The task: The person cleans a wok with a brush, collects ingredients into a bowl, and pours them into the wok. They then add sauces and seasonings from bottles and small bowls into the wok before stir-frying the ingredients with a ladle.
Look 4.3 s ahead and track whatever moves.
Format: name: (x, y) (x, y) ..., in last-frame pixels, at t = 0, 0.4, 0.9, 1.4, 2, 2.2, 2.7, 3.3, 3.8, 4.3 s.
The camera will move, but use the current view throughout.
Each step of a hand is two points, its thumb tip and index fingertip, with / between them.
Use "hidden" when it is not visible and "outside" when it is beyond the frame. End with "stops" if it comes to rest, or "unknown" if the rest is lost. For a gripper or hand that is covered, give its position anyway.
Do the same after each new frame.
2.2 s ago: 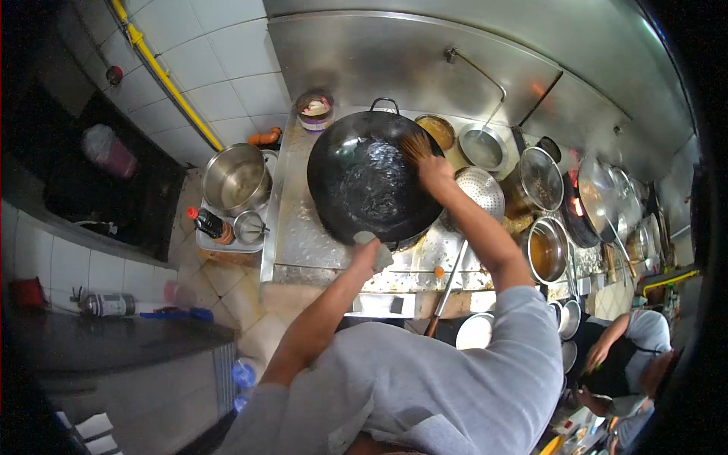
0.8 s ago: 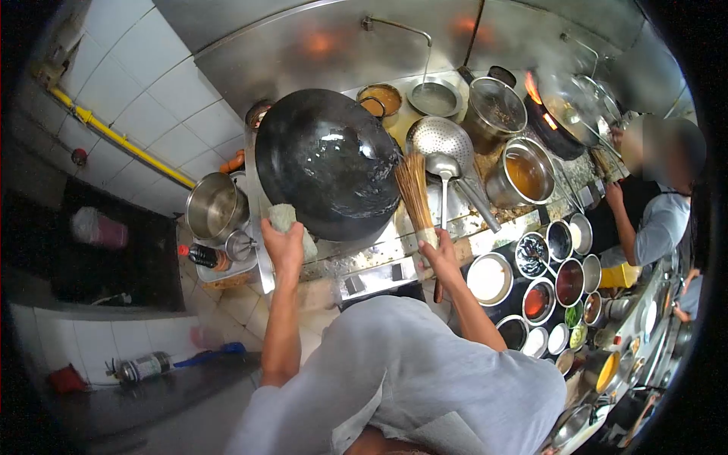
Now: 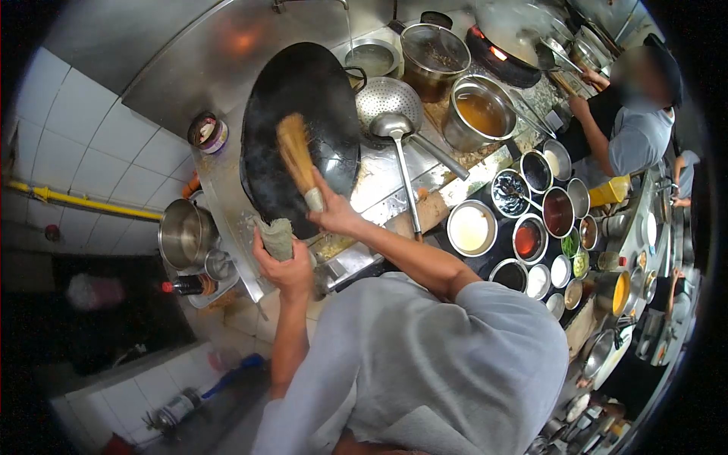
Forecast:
black wok: (300, 139) (281, 161) (285, 164) (286, 145) stops
bamboo wok brush: (300, 163) (392, 137) (382, 201) (388, 214) stops
grey-green cloth: (276, 238) (252, 241) (297, 238) (297, 213) (303, 216) (305, 217) (304, 219) (306, 219) (301, 225) (303, 284)
long-handled steel ladle: (404, 173) (404, 173) (404, 173) (404, 173) (409, 191) (409, 187) (403, 183) (407, 186) (428, 169) (495, 159)
left hand: (292, 239)/(257, 227) (254, 236)/(231, 238) (286, 220)/(291, 222) (292, 197)/(300, 199) (291, 200)/(296, 202) (290, 203)/(299, 204) (294, 203)/(301, 204) (302, 206)/(306, 208) (291, 216)/(300, 214) (303, 287)/(286, 283)
right hand: (312, 217)/(319, 167) (404, 176)/(405, 143) (391, 245)/(406, 219) (407, 272)/(425, 259) (420, 277)/(431, 275) (423, 265)/(435, 263) (414, 255)/(424, 250) (413, 244)/(416, 245) (418, 239)/(422, 246) (478, 223)/(488, 197)

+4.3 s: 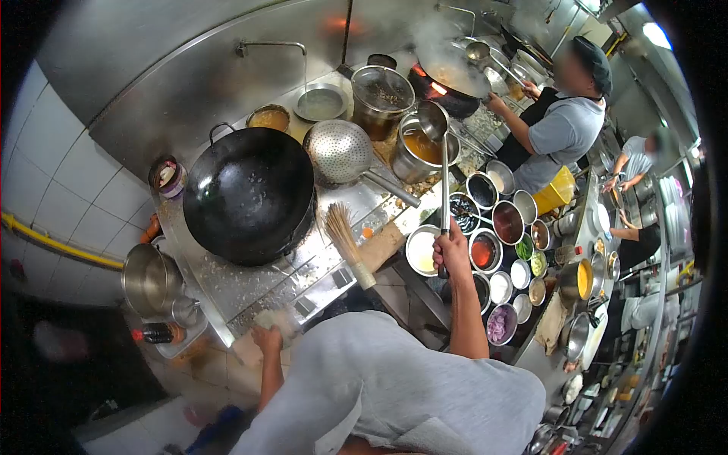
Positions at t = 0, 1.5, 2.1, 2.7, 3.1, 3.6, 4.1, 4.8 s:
long-handled steel ladle: (445, 182) (344, 216) (361, 215) (367, 223) stops
small steel ingredient bowl: (525, 426) (525, 426) (525, 426) (525, 426) (525, 426) (529, 425) (497, 347) (516, 275)
left hand: (275, 327)/(257, 325) (258, 330)/(259, 333) (251, 339)/(248, 339) (347, 328)/(346, 324) (431, 347)/(430, 345) (462, 349)/(461, 347) (484, 344)/(483, 341) (505, 278)/(502, 278)
right hand: (437, 239)/(442, 216) (385, 278)/(371, 255) (377, 269)/(381, 245) (452, 353)/(453, 347) (520, 440)/(519, 450) (519, 436)/(517, 437) (501, 364)/(502, 364) (535, 257)/(536, 261)

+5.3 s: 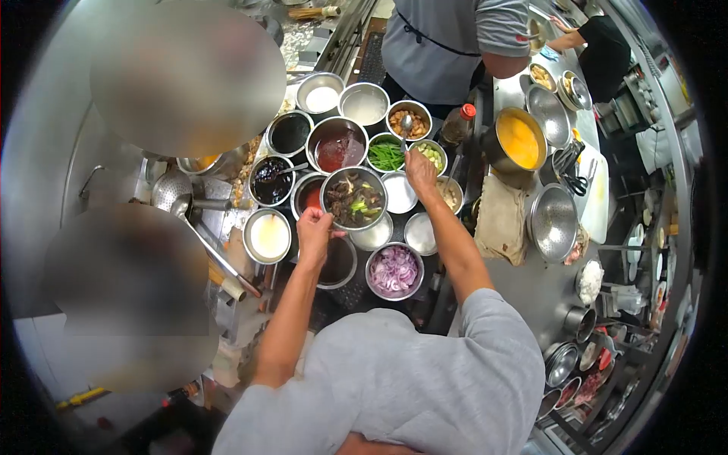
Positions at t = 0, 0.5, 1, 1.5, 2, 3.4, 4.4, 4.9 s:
small steel ingredient bowl: (354, 199) (365, 180) (368, 178) (364, 180) (369, 176) (353, 179) (364, 154) (199, 270)
steel serving spoon: (406, 124) (406, 124) (406, 124) (406, 124) (406, 124) (410, 132) (407, 119) (391, 130)
left hand: (331, 214)/(326, 216) (343, 194)/(339, 197) (346, 191)/(342, 194) (342, 193)/(338, 196) (348, 189)/(343, 192) (331, 196)/(327, 198) (342, 168)/(341, 172) (206, 289)/(208, 284)
right hand: (407, 152)/(413, 157) (409, 135)/(405, 155) (414, 134)/(415, 136) (424, 158)/(423, 152) (395, 147)/(396, 145) (414, 142)/(412, 138) (430, 144)/(426, 131) (395, 142)/(402, 125)

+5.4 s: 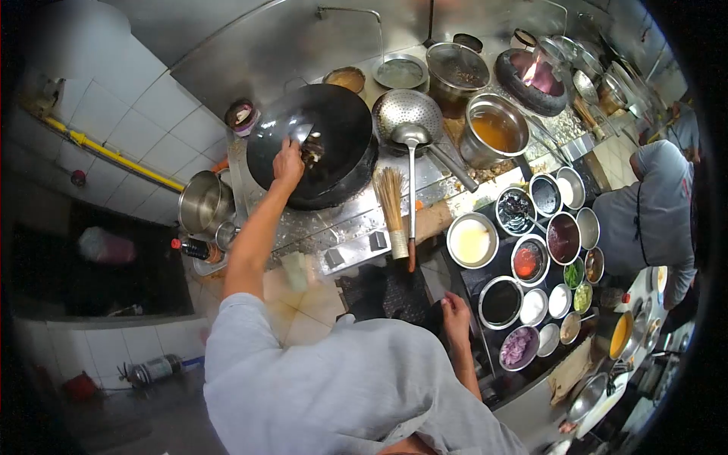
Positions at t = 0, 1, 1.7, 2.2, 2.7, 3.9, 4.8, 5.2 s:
grey-green cloth: (298, 270) (298, 270) (298, 270) (298, 270) (283, 281) (298, 266) (297, 271) (305, 213)
long-handled steel ladle: (412, 191) (454, 236) (533, 341) (533, 331) (517, 324) (209, 219) (222, 202) (317, 157)
small steel ingredient bowl: (301, 139) (346, 212) (509, 408) (545, 420) stops
left hand: (297, 155)/(296, 149) (310, 215)/(307, 214) (508, 402)/(507, 397) (459, 360)/(462, 353) (293, 279)/(267, 278) (303, 275)/(287, 267) (292, 267)/(282, 264) (283, 207)/(302, 206)
right hand: (443, 302)/(447, 295) (434, 336)/(436, 318) (492, 399)/(511, 374) (499, 387)/(515, 364) (494, 400)/(503, 373) (209, 237)/(210, 234) (230, 205)/(236, 206) (331, 185)/(325, 173)

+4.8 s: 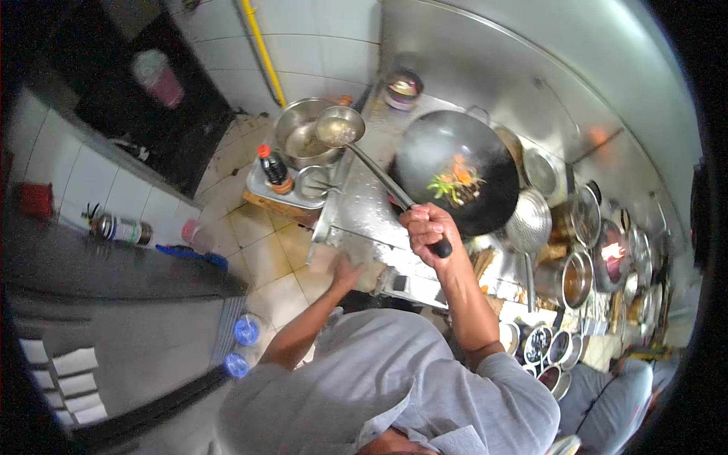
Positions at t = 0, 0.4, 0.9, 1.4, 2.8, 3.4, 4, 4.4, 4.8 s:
black wok: (457, 173) (465, 177) (466, 178) (465, 203) (471, 177) (483, 192) (484, 194) (484, 196) (475, 184)
grey-green cloth: (362, 268) (441, 242) (458, 239) (454, 278) (382, 264) hidden hidden hidden hidden
long-handled steel ladle: (378, 173) (487, 214) (479, 233) (505, 235) (545, 228) (523, 374) (518, 377) (520, 382) (537, 338)
left hand: (364, 264)/(352, 252) (414, 219)/(422, 227) (444, 224)/(447, 228) (435, 259)/(438, 260) (377, 266)/(361, 250) (463, 243)/(460, 240) (463, 244)/(458, 238) stops
right hand: (419, 206)/(428, 215) (498, 260)/(493, 242) (490, 307)/(498, 276) (504, 316)/(516, 284) (521, 270)/(533, 254) (468, 395)/(489, 392) (477, 394)/(494, 391) (488, 405)/(498, 396) (478, 375)/(500, 366)

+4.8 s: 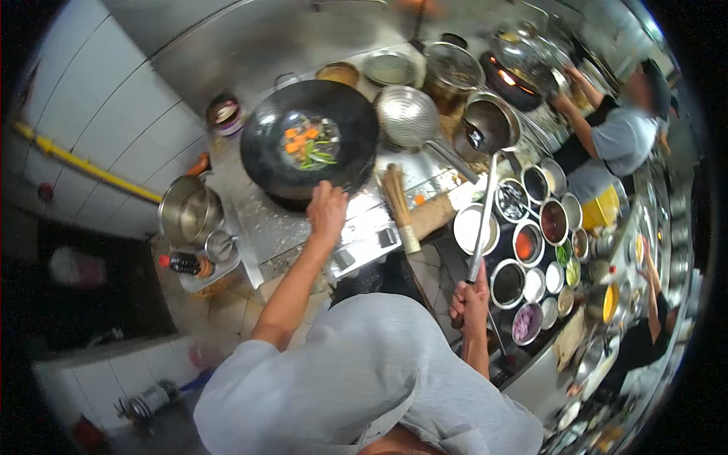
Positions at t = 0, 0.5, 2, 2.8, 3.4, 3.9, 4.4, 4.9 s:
black wok: (309, 139) (297, 144) (426, 175) stops
long-handled steel ladle: (488, 205) (350, 170) (554, 280) (558, 289) (555, 290) (559, 301) (560, 295) (556, 295)
small metal seasoning spoon: hidden hidden hidden (570, 308) (566, 316) (584, 302) (581, 328) (549, 324)
left hand: (346, 197)/(340, 192) (341, 200)/(334, 197) (528, 324)/(527, 315) (537, 320)/(537, 313) (537, 317)/(536, 311) (543, 323)/(542, 317) (544, 319)/(542, 312) (541, 317)/(539, 312)
right hand: (460, 284)/(478, 257) (377, 241)/(377, 210) (579, 287)/(578, 293) (573, 314)/(570, 314) (571, 320)/(567, 319) (582, 317)/(584, 313) (580, 332)/(580, 329) (554, 333)/(552, 332)

